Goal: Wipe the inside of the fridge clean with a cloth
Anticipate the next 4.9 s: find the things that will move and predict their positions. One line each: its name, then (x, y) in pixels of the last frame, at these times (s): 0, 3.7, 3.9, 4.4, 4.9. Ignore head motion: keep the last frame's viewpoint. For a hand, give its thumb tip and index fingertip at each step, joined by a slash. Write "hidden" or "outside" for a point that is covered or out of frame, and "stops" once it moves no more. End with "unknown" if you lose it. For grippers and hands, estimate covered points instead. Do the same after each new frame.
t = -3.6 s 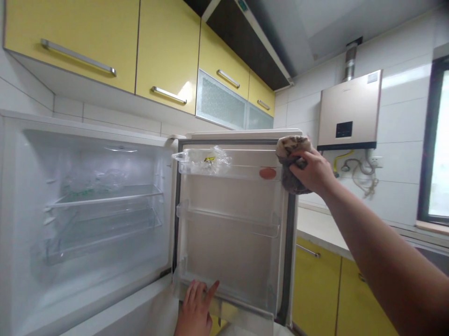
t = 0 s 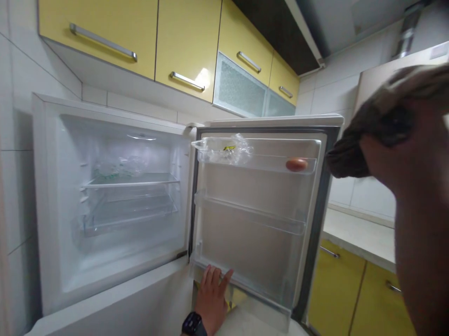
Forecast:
gray-brown patterned cloth: (382, 117) hidden (128, 161) (106, 172) (108, 168)
left hand: (225, 300)/(232, 272) (101, 232)/(106, 223) (67, 203)/(37, 187) (68, 206)/(42, 206) (69, 208)/(45, 206)

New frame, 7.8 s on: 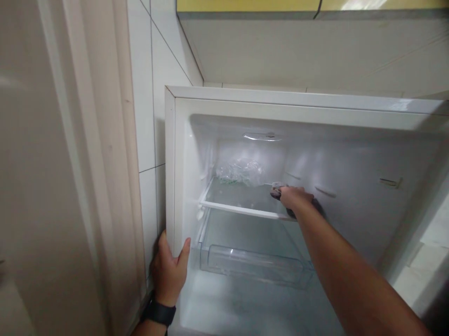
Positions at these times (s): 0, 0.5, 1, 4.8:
gray-brown patterned cloth: (286, 198) (277, 199) (268, 201) outside
left hand: (186, 239)/(167, 229) (186, 238)/(168, 229) (185, 238)/(167, 227) outside

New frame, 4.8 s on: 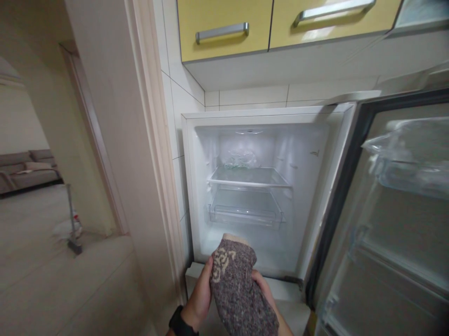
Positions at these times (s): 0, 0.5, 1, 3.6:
gray-brown patterned cloth: (237, 287) (237, 308) (229, 249) hidden
left hand: (211, 257)/(223, 251) (223, 300)/(242, 279) (216, 236)/(229, 238) unknown

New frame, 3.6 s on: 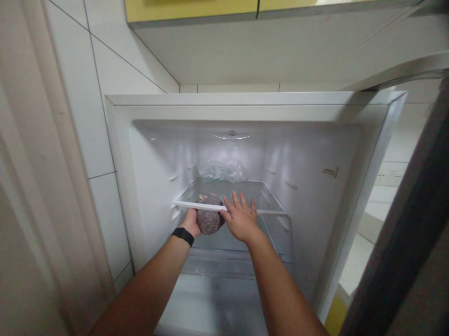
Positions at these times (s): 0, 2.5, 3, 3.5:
gray-brown patterned cloth: hidden (220, 303) (235, 315) (252, 329)

